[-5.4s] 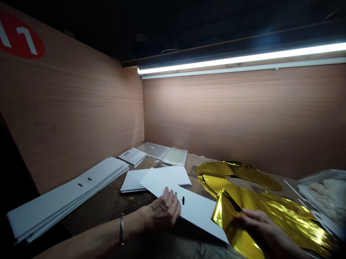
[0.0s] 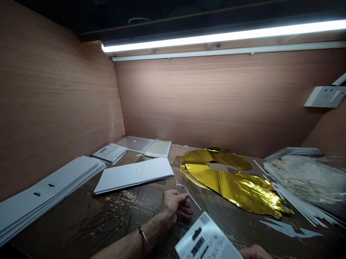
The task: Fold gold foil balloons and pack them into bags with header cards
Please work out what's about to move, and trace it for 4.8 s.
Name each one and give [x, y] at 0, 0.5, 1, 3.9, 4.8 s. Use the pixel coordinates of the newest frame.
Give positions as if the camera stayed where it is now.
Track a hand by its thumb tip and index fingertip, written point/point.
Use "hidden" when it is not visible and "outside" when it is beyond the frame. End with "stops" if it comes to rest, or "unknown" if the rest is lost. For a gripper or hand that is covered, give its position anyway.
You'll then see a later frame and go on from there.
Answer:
white header card: hidden hidden [198, 224] [199, 193] [188, 194]
clear plastic bag: [187, 209] [187, 205] [192, 213] [200, 198] [191, 198]
left hand: [187, 193]/[183, 198] [177, 191]/[177, 204] [185, 198]/[184, 206] [198, 196]/[196, 191] [188, 195]/[185, 192]

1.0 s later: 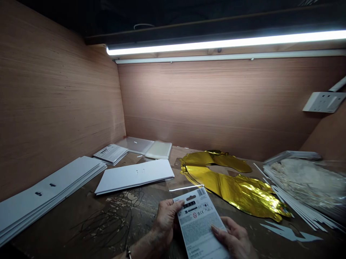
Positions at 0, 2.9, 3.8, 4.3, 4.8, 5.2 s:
white header card: [200, 226] [200, 195] [189, 196] [182, 205] [177, 201] [181, 191]
clear plastic bag: [194, 214] [202, 200] [192, 200] [183, 210] [179, 206] [182, 193]
left hand: [187, 200]/[186, 207] [200, 198]/[198, 193] [189, 197]/[186, 193] [188, 240]/[183, 203] [179, 220]/[181, 213] [187, 200]/[182, 201]
right hand: [213, 223]/[210, 221] [234, 230]/[231, 236] unknown

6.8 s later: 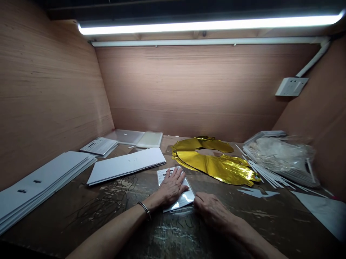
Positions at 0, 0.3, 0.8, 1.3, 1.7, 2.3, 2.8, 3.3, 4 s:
clear plastic bag: [176, 190] [177, 193] [176, 193] [176, 193] [176, 194] [177, 193] [177, 193] [176, 193] [175, 198]
right hand: [200, 207]/[196, 213] [219, 229]/[222, 238] [198, 206]/[195, 213] [195, 207]/[192, 208] [201, 213]/[197, 217] [198, 209]/[198, 217] [277, 206]/[264, 192] [201, 202]/[199, 208] [202, 215]/[198, 218]

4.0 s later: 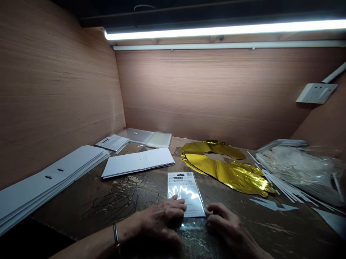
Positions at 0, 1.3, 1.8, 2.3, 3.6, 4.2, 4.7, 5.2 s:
white header card: [185, 195] [181, 195] [140, 159] [114, 137] [114, 140] stops
clear plastic bag: [186, 199] [182, 197] [140, 160] [114, 137] [114, 140] stops
gold foil balloon: [214, 168] [214, 168] [214, 168] [214, 168] [202, 159] [205, 152] [242, 128] [195, 181]
left hand: [185, 251]/[184, 229] [174, 209]/[183, 209] unknown
right hand: [213, 220]/[208, 223] [201, 207]/[203, 209] unknown

